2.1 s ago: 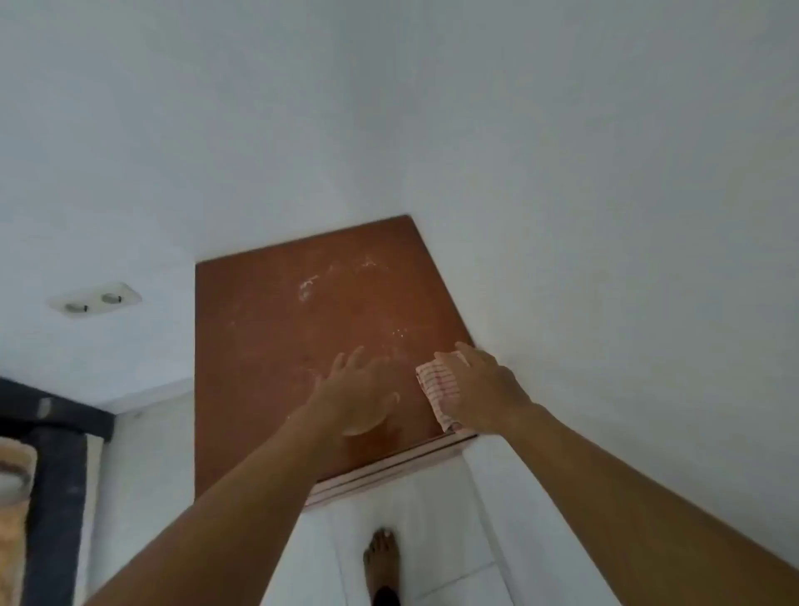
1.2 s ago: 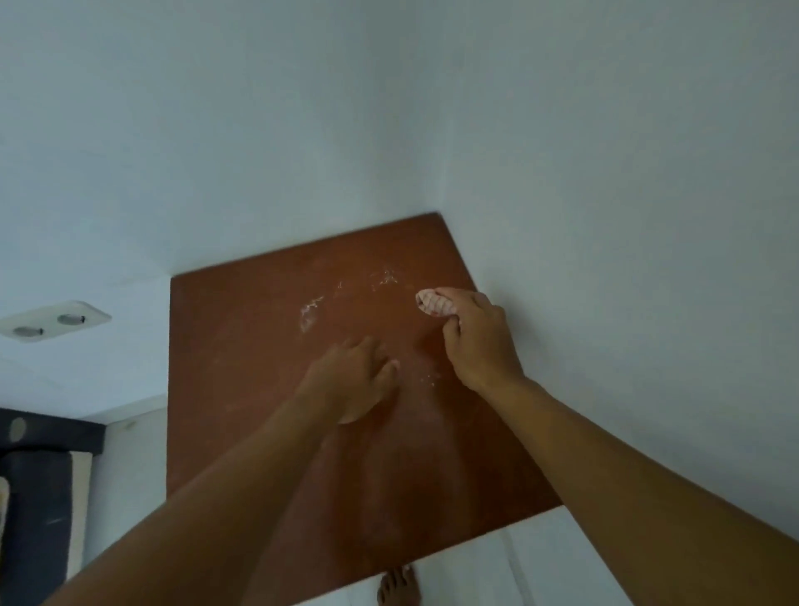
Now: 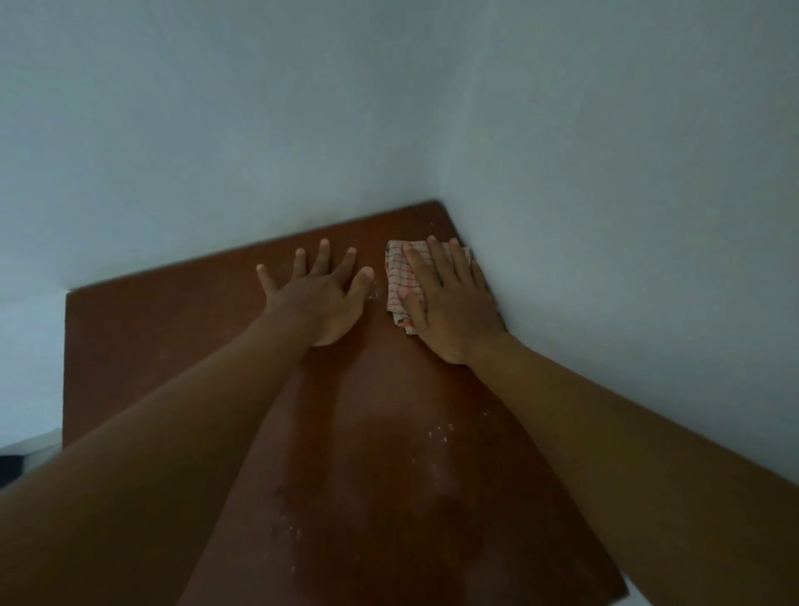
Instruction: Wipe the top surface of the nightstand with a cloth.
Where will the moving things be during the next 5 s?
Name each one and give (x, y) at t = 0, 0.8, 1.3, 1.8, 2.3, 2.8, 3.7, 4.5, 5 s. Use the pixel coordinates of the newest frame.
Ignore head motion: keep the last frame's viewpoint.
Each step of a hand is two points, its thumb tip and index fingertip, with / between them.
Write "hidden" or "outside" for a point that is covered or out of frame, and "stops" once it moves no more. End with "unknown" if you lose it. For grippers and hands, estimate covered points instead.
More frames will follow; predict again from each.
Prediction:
red and white checked cloth: (422, 281) (542, 548) outside (386, 255) (348, 256) (364, 299) outside (338, 384) (268, 260)
left hand: (368, 270)/(351, 246) (448, 483)/(406, 419) (434, 554)/(391, 468) (325, 311)/(311, 278) (307, 281)/(307, 253) (314, 274)/(308, 252) (384, 550)/(360, 469) (264, 423)/(262, 367) (225, 283)/(225, 265)
right hand: (406, 290)/(415, 247) (539, 571)/(536, 505) outside (410, 293)/(391, 231) (334, 257)/(333, 218) (338, 312)/(346, 266) outside (375, 427)/(351, 360) (260, 266)/(256, 243)

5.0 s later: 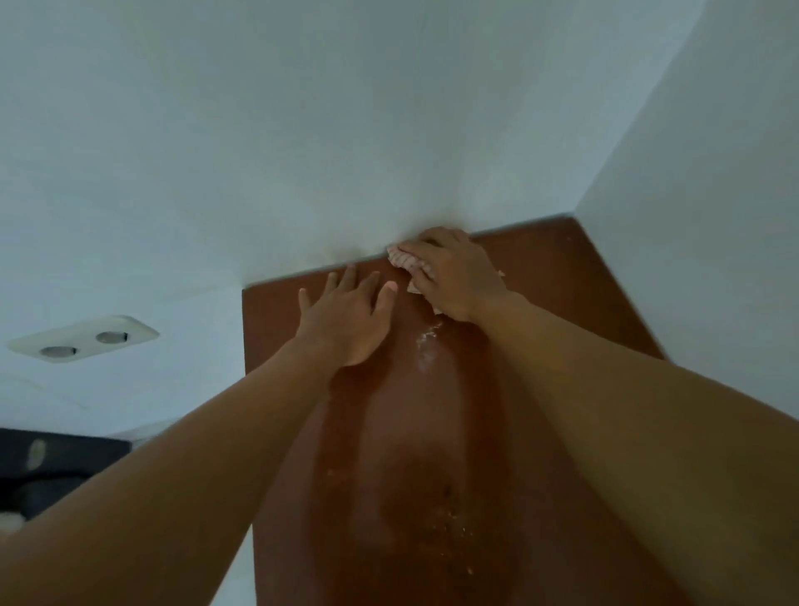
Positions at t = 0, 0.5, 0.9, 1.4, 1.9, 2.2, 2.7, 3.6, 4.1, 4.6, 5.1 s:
red and white checked cloth: (418, 266) (432, 279) (464, 358) (558, 593) outside outside (352, 274) (381, 362) (441, 598) outside (425, 605)
left hand: (391, 285)/(377, 269) (393, 289)/(376, 267) (412, 324)/(394, 309) (464, 547)/(430, 482) outside (391, 598)/(379, 500) (312, 322)/(316, 300) (331, 327)/(325, 310) (346, 544)/(334, 479) outside outside/(258, 524)
right hand: (415, 271)/(405, 250) (417, 294)/(409, 253) (444, 376)/(433, 326) outside/(517, 540) outside outside/(585, 568) (363, 282)/(349, 257) (365, 377)/(360, 331) outside/(416, 539) outside outside/(419, 569)

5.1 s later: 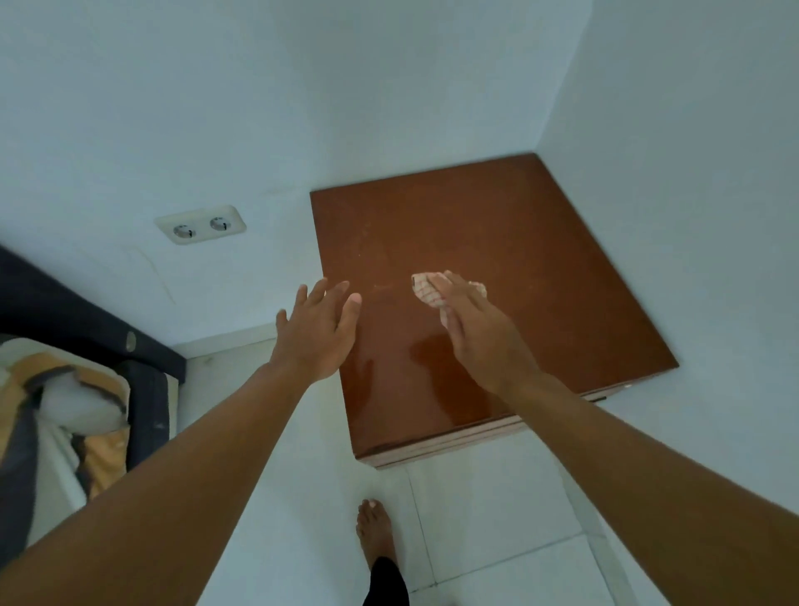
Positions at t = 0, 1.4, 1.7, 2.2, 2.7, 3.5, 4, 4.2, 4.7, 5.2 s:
red and white checked cloth: (439, 291) (357, 225) (374, 274) (419, 412) (448, 448) (316, 206) (337, 204) (336, 206) (345, 253) (369, 353)
left hand: (355, 295)/(344, 281) (326, 202)/(319, 203) (336, 251)/(325, 246) (348, 359)/(337, 344) (331, 367)/(321, 353) (294, 195)/(301, 200) (353, 202)/(338, 183) (352, 204)/(335, 186) (362, 255)/(341, 234) (385, 359)/(357, 332)
right hand: (451, 308)/(436, 277) (343, 232)/(340, 211) (360, 283)/(355, 256) (427, 434)/(404, 401) (473, 478)/(442, 442) (317, 183)/(313, 176) (396, 210)/(390, 196) (395, 209)/(390, 194) (403, 242)/(397, 219) (435, 323)/(423, 293)

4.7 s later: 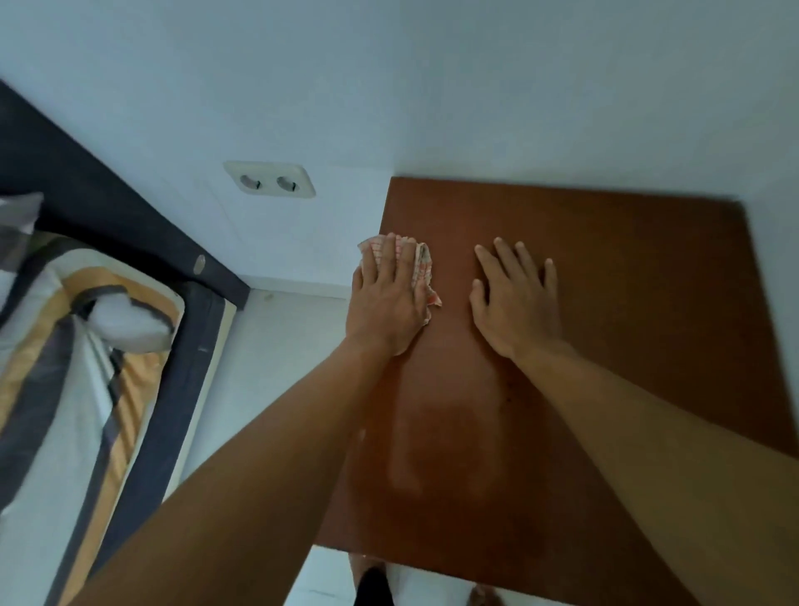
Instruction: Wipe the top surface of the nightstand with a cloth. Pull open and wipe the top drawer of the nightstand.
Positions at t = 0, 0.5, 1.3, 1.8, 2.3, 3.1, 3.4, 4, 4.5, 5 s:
red and white checked cloth: (402, 271) (378, 416) outside outside outside outside outside outside outside outside
wooden drawer with silver lock: (540, 581) (540, 581) (540, 581) (540, 581) (540, 581) (540, 581) (529, 579) outside outside outside
left hand: (419, 282)/(406, 243) (394, 434)/(376, 383) outside outside/(565, 599) outside outside/(363, 590) outside/(365, 552) outside/(364, 539) outside/(366, 538) outside/(367, 540)
right hand: (479, 281)/(485, 245) (474, 416)/(475, 367) outside/(501, 564) outside/(566, 571) outside outside outside outside outside outside/(567, 605)

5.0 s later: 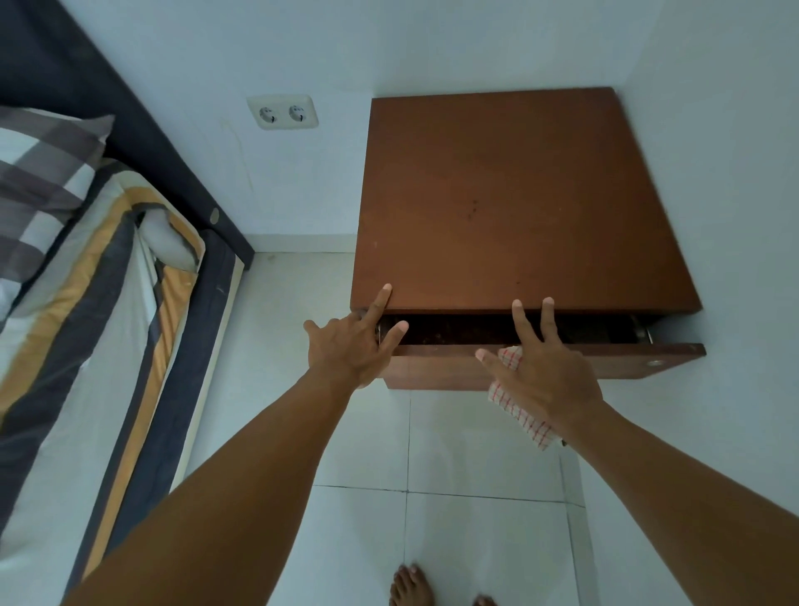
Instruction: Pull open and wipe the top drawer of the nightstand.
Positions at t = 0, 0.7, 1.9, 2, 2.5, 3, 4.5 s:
red and white checked cloth: (519, 395) (376, 355) (515, 352) (544, 352) (655, 344) (639, 357) (672, 362)
wooden drawer with silver lock: (512, 362) (517, 364) (511, 366) (510, 367) (508, 365) (485, 365) (487, 366)
left hand: (404, 324)/(385, 281) (352, 364)/(362, 336) (443, 365)/(416, 329) (445, 366)/(416, 329) (445, 369)/(414, 328) (426, 369)/(394, 322) (386, 371)/(372, 325)
right hand: (480, 350)/(519, 296) (388, 352)/(383, 322) (535, 366)/(522, 329) (568, 364)/(553, 329) (693, 363)/(696, 326) (669, 384)/(675, 349) (688, 391)/(692, 373)

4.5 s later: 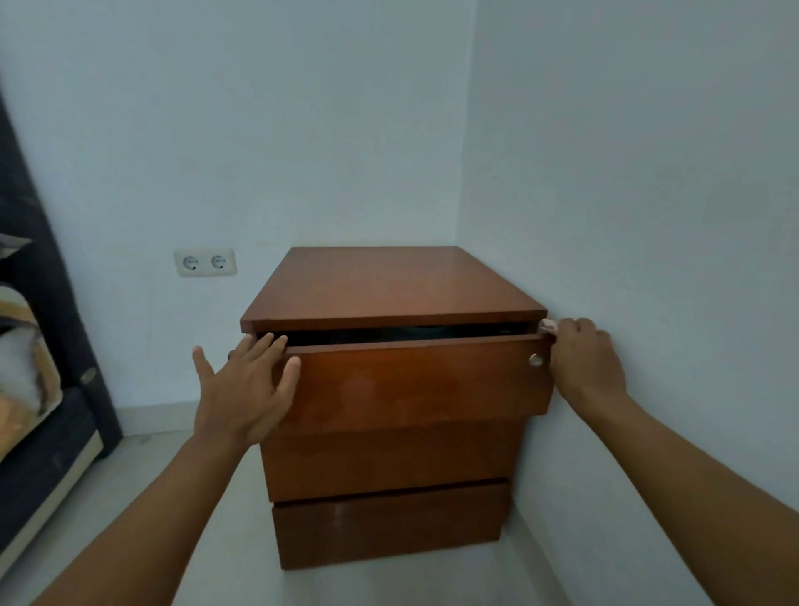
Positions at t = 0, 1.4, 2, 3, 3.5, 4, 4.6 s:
red and white checked cloth: (549, 329) (504, 340) (467, 394) (494, 390) (519, 382) (418, 454) (417, 431)
wooden drawer with silver lock: (406, 385) (423, 381) (428, 377) (423, 379) (425, 379) (422, 375) (413, 359)
left hand: (296, 356)/(281, 336) (303, 377)/(290, 342) (301, 379)/(288, 344) (317, 381)/(290, 345) (321, 382)/(288, 341) (334, 417)/(303, 371) (327, 386)/(301, 350)
right hand: (572, 344)/(568, 335) (510, 360)/(515, 327) (449, 416)/(462, 377) (474, 413)/(491, 373) (524, 407)/(524, 373) (408, 425)/(423, 371) (406, 395)/(416, 347)

